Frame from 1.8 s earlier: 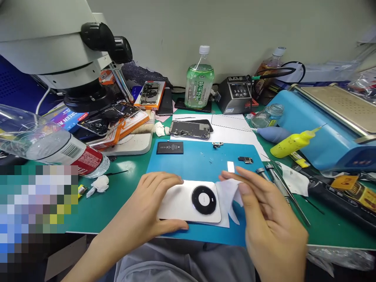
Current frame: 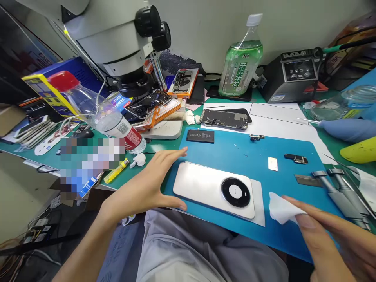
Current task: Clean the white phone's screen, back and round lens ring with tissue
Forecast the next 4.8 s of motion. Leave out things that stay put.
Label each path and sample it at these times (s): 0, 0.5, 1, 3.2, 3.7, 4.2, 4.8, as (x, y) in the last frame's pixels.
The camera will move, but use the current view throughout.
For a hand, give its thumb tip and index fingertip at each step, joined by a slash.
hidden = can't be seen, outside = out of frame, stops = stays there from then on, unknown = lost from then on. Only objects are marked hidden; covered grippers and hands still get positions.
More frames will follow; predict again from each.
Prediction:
white smartphone: (214, 190) (209, 183) (210, 185) (205, 202) (198, 207) (202, 223) (192, 231)
white tissue: hidden (204, 178) (205, 183) hidden hidden hidden (202, 224)
left hand: (189, 207)/(189, 149) (186, 203)/(181, 154) (186, 199)/(184, 161) (182, 170)/(229, 178) (172, 177)/(218, 182) (177, 191)/(224, 198) (164, 195)/(208, 187)

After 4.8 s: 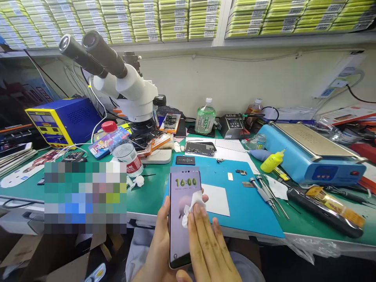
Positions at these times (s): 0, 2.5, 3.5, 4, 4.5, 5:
white smartphone: (187, 216) (179, 207) (186, 222) (183, 221) (173, 205) (179, 192)
white tissue: (193, 207) (169, 236) (191, 196) (167, 228) (251, 213) (298, 201)
left hand: (170, 195)/(194, 189) (164, 186)/(191, 186) (173, 201)/(203, 200) (168, 200)/(200, 205) (160, 184)/(182, 179) (173, 178)/(184, 173)
right hand: (179, 265)/(187, 222) outside/(156, 254) (187, 239)/(191, 206) (177, 262)/(164, 244) (252, 216)/(245, 196) (303, 186)/(293, 185)

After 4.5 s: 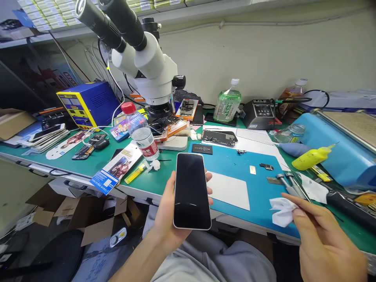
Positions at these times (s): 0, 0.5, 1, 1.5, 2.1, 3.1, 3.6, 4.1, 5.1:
white smartphone: (192, 191) (197, 179) (204, 177) (206, 176) (204, 175) hidden hidden (285, 103) hidden
white tissue: (283, 211) (353, 208) hidden hidden hidden (347, 174) outside outside hidden
yellow squeeze bottle with needle tip: (311, 158) (311, 158) (323, 155) (244, 200) (238, 175) (338, 149) (332, 153) (375, 107) (375, 107)
left hand: (178, 169)/(202, 167) (191, 165)/(203, 161) (197, 160)/(216, 164) (194, 159)/(218, 165) (196, 160)/(214, 162) unknown
right hand: (283, 215)/(276, 193) (366, 190)/(347, 188) (312, 151)/(322, 153) (246, 203)/(227, 183) (242, 179)/(221, 166) (324, 159)/(342, 161) (313, 162)/(320, 166) outside unknown

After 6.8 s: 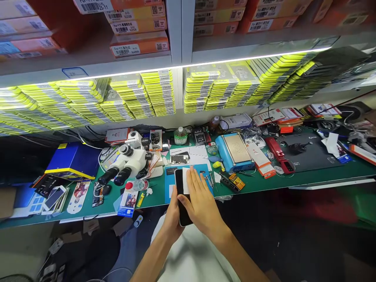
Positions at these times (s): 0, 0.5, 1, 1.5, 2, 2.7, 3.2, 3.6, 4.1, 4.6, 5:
white smartphone: (185, 197) (186, 192) (183, 189) (185, 192) (185, 191) (186, 193) (185, 191) (184, 194) (188, 196) stops
white tissue: (187, 180) (190, 210) (187, 208) (190, 206) (193, 204) (190, 199) (194, 210) (224, 201) (198, 199) (195, 188) (188, 202)
left hand: (178, 188)/(182, 181) (176, 179)/(196, 178) (175, 177)/(193, 173) (175, 179)/(195, 175) (176, 178)/(195, 175) (177, 180)/(197, 177) (175, 179)/(192, 175) (172, 179)/(191, 176) (176, 182)/(200, 181) (177, 184)/(198, 183) (176, 184)/(197, 184)
right hand: (176, 199)/(187, 171) (174, 262)/(188, 209) (168, 255)/(183, 208) (179, 230)/(190, 196) (182, 226)/(194, 197) (179, 223)/(189, 194) (206, 225)/(195, 213) (229, 195)/(229, 187) (202, 212)/(197, 196) (189, 226)/(188, 196) (184, 233)/(181, 206)

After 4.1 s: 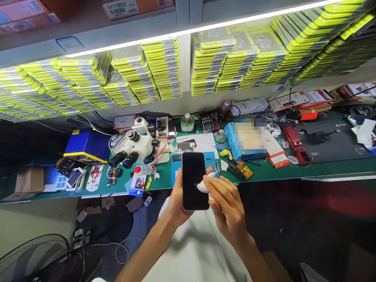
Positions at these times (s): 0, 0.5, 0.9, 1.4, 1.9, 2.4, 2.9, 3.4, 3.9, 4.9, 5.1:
white smartphone: (194, 181) (194, 183) (193, 183) (191, 183) (193, 188) (197, 192) (193, 191) (193, 193) (196, 198) (195, 209) (194, 210)
white tissue: (205, 184) (202, 174) (194, 187) (215, 214) (200, 188) (191, 181) (188, 175) (207, 175) (195, 172) (198, 176) (198, 177)
left hand: (182, 167)/(208, 167) (183, 169)/(205, 169) (182, 169)/(205, 170) (181, 170)/(201, 168) (183, 173)/(206, 174) (187, 178)/(202, 181) (185, 178)/(196, 175) (184, 178)/(202, 182) (188, 181)/(205, 185) (190, 189)/(205, 194) (189, 189)/(205, 195)
right hand: (209, 196)/(204, 181) (195, 208)/(194, 180) (190, 214)/(187, 189) (221, 214)/(214, 211) (202, 192)/(196, 190) (197, 176)/(190, 173) (193, 175)/(185, 166) (212, 174)/(205, 168) (195, 174)/(193, 169) (200, 180)/(198, 174) (199, 182)/(197, 178)

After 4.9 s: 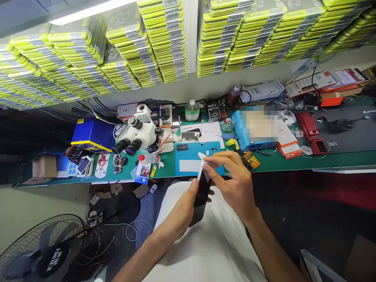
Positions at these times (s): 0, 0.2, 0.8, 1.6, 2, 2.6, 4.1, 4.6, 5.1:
white smartphone: (200, 196) (200, 197) (203, 204) (202, 216) (199, 218) (199, 209) (201, 221) stops
white tissue: (205, 163) (205, 164) (218, 174) (206, 178) (203, 180) (215, 181) (208, 189) hidden hidden
left hand: (195, 176)/(212, 182) (195, 176)/(212, 183) (198, 180)/(223, 191) (202, 185)/(228, 205) (199, 185)/(223, 204) (198, 183)/(221, 196) (203, 194)/(225, 216) stops
right hand: (207, 166)/(204, 161) (205, 169)/(204, 164) (221, 169)/(216, 169) (216, 182)/(212, 184) (210, 183)/(206, 187) (218, 175)/(211, 177) (212, 183)/(219, 188) unknown

